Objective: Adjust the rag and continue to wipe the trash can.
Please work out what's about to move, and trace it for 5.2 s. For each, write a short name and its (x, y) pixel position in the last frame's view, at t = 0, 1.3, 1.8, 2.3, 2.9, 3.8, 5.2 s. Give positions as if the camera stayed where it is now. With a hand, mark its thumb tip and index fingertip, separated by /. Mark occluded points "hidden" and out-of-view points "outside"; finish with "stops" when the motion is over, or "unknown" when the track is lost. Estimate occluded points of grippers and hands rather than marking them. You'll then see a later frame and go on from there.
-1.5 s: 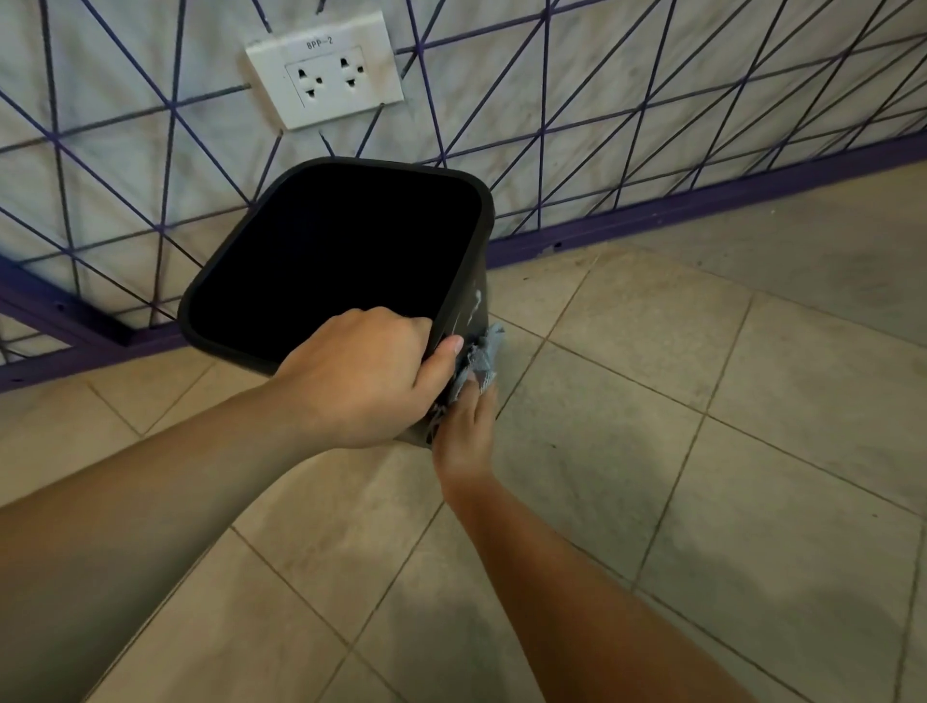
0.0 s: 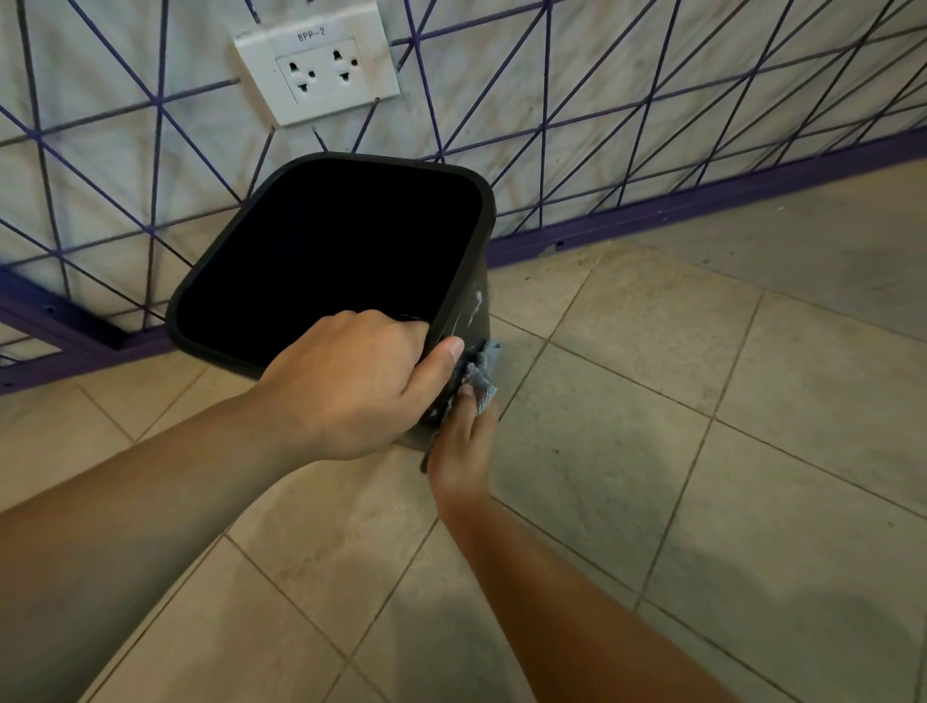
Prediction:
gray cleaning rag: (472, 384) (461, 407) (456, 406) (453, 416) (443, 423) (485, 361) (487, 338)
left hand: (462, 330)/(414, 380) (463, 323)/(424, 365) (460, 317)/(411, 370) (459, 318)/(410, 369) (457, 316)/(407, 367) (455, 325)/(400, 372) (462, 308)/(411, 367)
right hand: (465, 381)/(463, 366) (462, 389)/(451, 384) (455, 390)/(439, 390) (453, 396)/(443, 394) (447, 402)/(446, 392) (478, 359)/(465, 353) (489, 326)/(466, 334)

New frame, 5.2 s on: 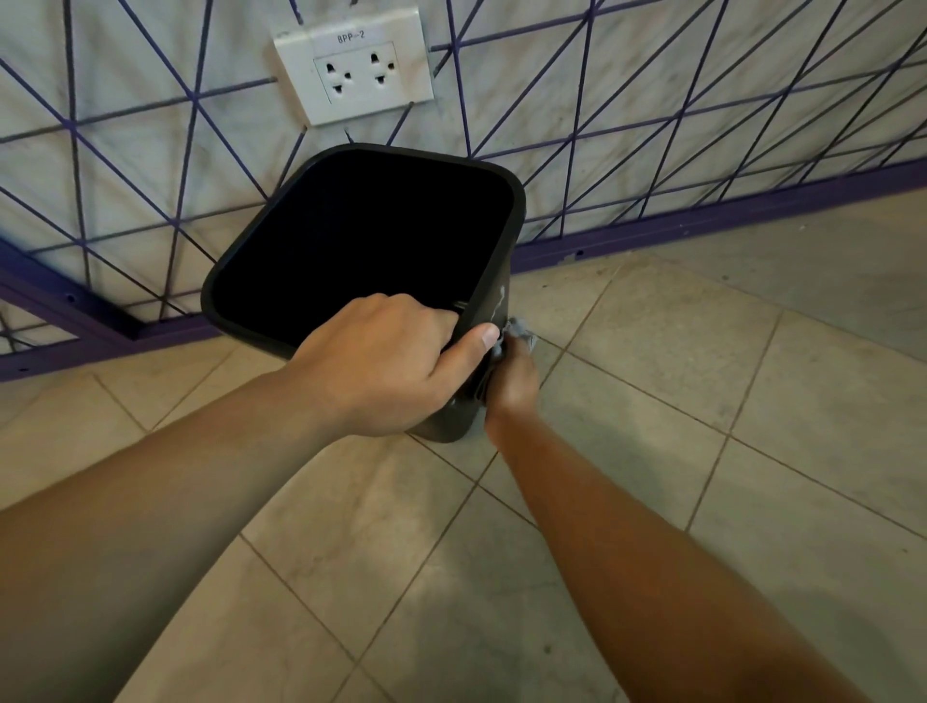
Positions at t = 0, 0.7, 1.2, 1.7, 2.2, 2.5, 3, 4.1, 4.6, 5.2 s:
gray cleaning rag: (505, 345) (498, 356) (487, 351) (493, 327) (484, 327) (484, 340) (483, 336) (482, 351) (533, 364) (456, 384)
left hand: (497, 320)/(440, 376) (492, 308)/(440, 365) (477, 289)/(449, 363) (478, 275)/(444, 355) (475, 277)/(431, 352) (477, 277)/(429, 351) (473, 278)/(437, 354) (471, 279)/(425, 353) (472, 274)/(439, 346) (473, 276)/(425, 352)
right hand: (508, 334)/(484, 340) (495, 348)/(475, 349) (467, 335)/(489, 328) (492, 310)/(480, 328) (478, 329)/(492, 332) (471, 334)/(481, 332) (472, 321)/(483, 326) (464, 356)/(487, 336) (500, 344)/(535, 326) (473, 361)/(498, 314)

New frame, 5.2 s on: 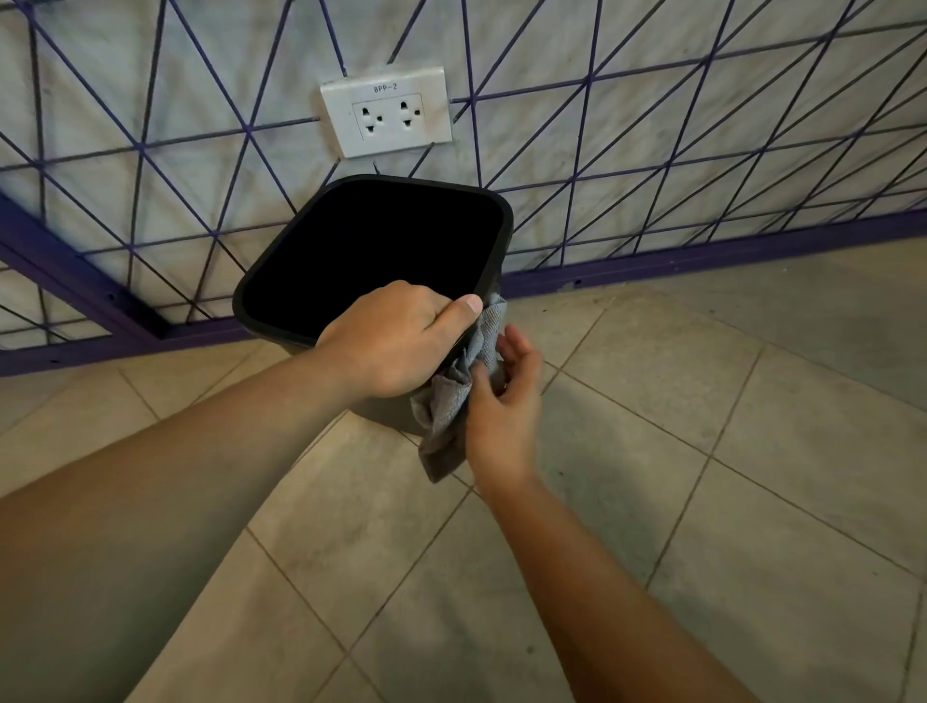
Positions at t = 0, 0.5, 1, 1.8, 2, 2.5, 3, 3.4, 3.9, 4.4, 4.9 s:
gray cleaning rag: (458, 388) (534, 392) (452, 396) (466, 355) (464, 355) (470, 346) (470, 352) (455, 366) (467, 344) (471, 336) (467, 357)
left hand: (478, 291)/(432, 353) (477, 290)/(450, 351) (480, 291)/(437, 356) (477, 290)/(451, 356) (479, 291)/(456, 355) (479, 287)/(450, 353) (481, 288)/(443, 354) (481, 285)/(446, 351) (479, 287)/(453, 351) (480, 287)/(453, 352) (484, 295)/(436, 353)
right hand: (473, 368)/(499, 328) (514, 356)/(530, 367) (483, 332)/(465, 344) (463, 368)/(497, 323) (474, 349)/(490, 305) (488, 340)/(492, 295) (489, 345)/(498, 309) (474, 354)/(485, 311) (472, 341)/(481, 298) (477, 339)/(483, 291) (484, 353)/(492, 310)

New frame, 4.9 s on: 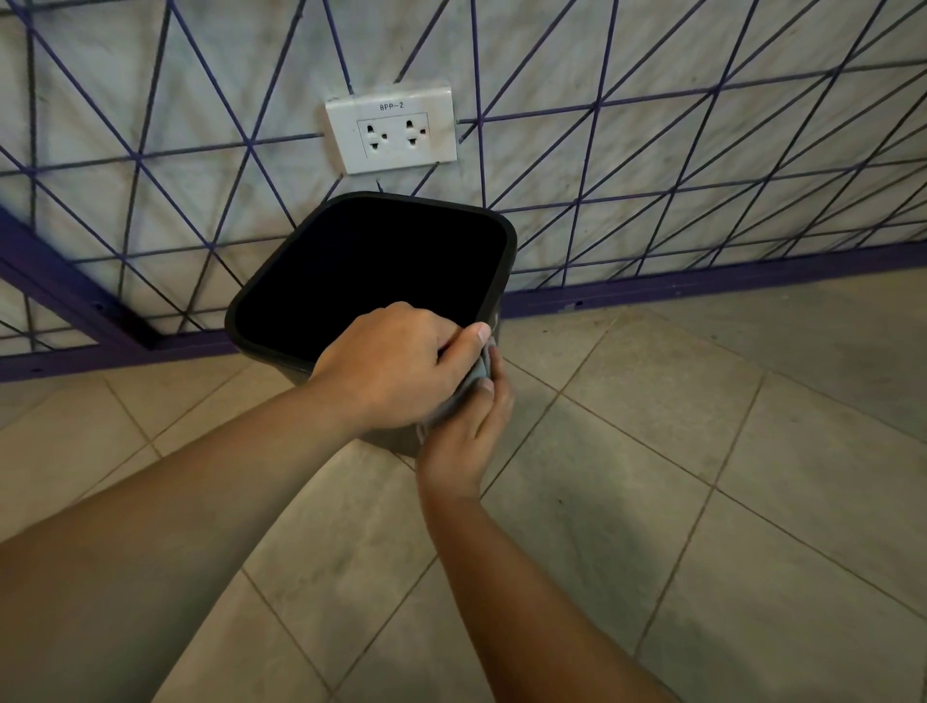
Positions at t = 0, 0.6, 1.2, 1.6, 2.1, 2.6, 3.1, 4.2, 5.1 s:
black plastic trash can: (384, 303) (382, 304) (382, 303) (381, 301) (384, 307) (385, 342) (383, 338) (384, 319) (386, 315)
gray cleaning rag: (468, 383) (456, 399) (453, 402) (465, 381) (456, 435) (545, 453) (503, 406) (508, 330) (509, 324)
left hand: (487, 321)/(437, 380) (488, 323)/(436, 378) (487, 320)/(434, 377) (487, 320)/(441, 379) (496, 330)/(432, 377) (444, 416)/(423, 415) (467, 373)/(435, 403) (479, 344)/(465, 374) (477, 331)/(469, 368)
right hand: (485, 380)/(495, 335) (479, 384)/(488, 339) (479, 388)/(483, 344) (474, 378)/(489, 331) (476, 416)/(483, 389) (582, 430)/(580, 411) (530, 393)/(553, 362) (520, 340)/(521, 315) (511, 327)/(525, 298)

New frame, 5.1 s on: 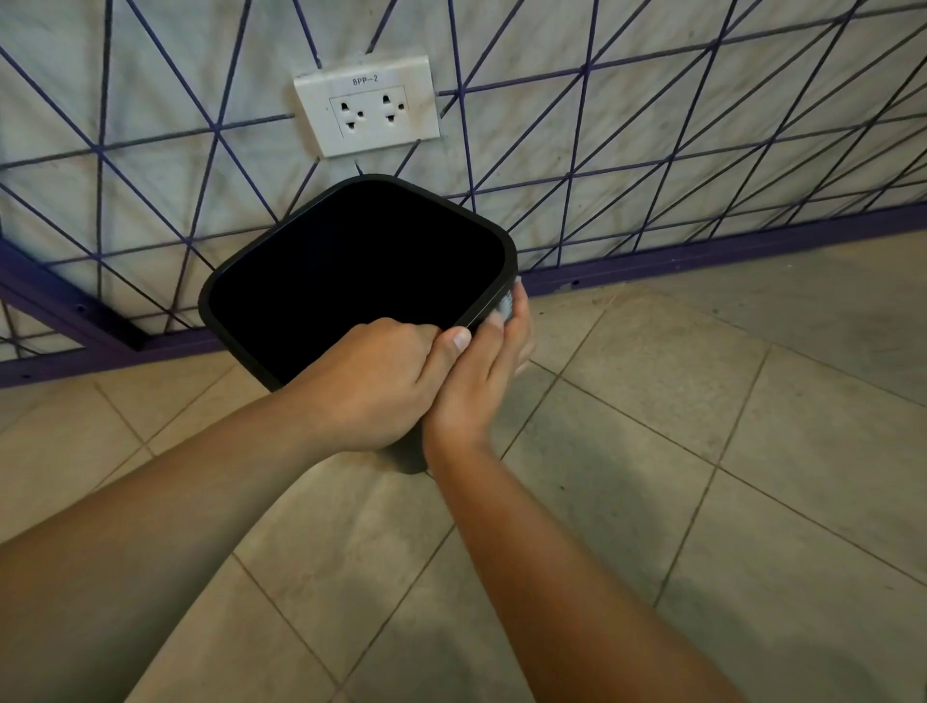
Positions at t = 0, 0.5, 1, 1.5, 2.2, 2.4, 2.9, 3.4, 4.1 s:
gray cleaning rag: (501, 309) (501, 330) (493, 334) (503, 324) (509, 318) (501, 349) (510, 315) (502, 362) (506, 366)
left hand: (466, 320)/(461, 357) (467, 327)/(459, 374) (467, 326)/(455, 380) (466, 330)/(446, 378) (468, 328)/(454, 379) (469, 327)/(436, 380) (471, 326)/(452, 379) (470, 326)/(437, 379) (474, 339)/(426, 384)
right hand: (503, 313)/(517, 281) (518, 330)/(522, 301) (493, 342)/(514, 298) (521, 322)/(532, 293) (508, 331)/(527, 287) (519, 343)/(528, 319) (506, 332)/(529, 284) (509, 359)/(518, 339) (510, 373)/(515, 357)

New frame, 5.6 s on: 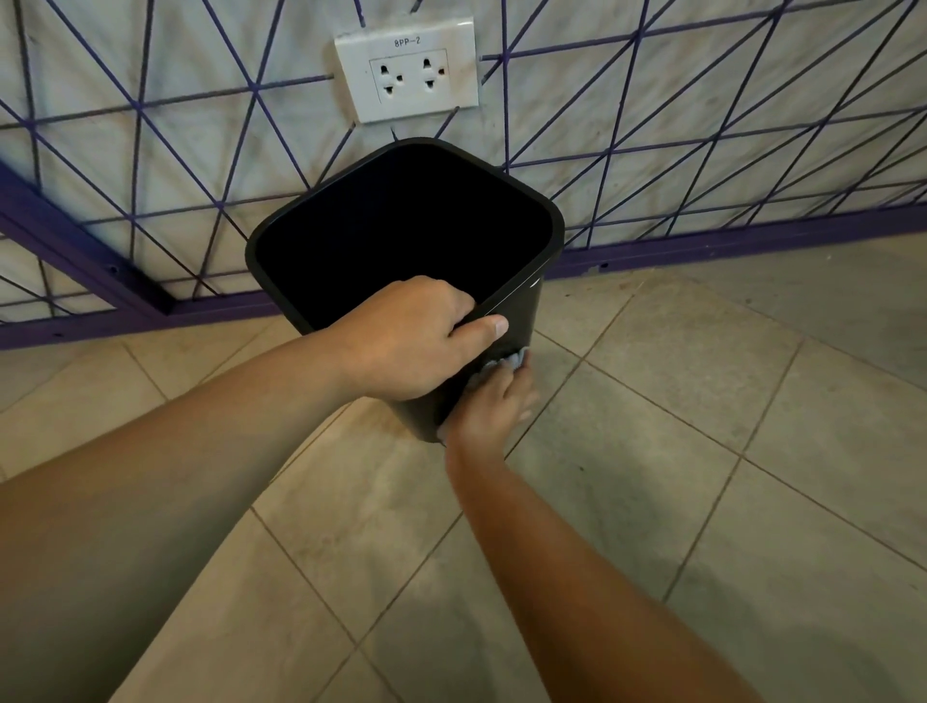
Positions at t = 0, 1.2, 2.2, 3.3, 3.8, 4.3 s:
black plastic trash can: (413, 272) (408, 274) (443, 319) (434, 307) (424, 296) (422, 286)
gray cleaning rag: (500, 367) (559, 305) (600, 460) (519, 376) (522, 350) (513, 359)
left hand: (507, 316)/(441, 348) (509, 314)/(457, 353) (404, 397)/(430, 389) (527, 351)/(480, 400) (527, 319)/(487, 384) (520, 306)/(481, 374)
right hand: (509, 367)/(520, 350) (557, 316)/(563, 302) (614, 420)/(620, 439) (515, 360)/(532, 312) (542, 345)/(531, 317) (515, 364)/(529, 316)

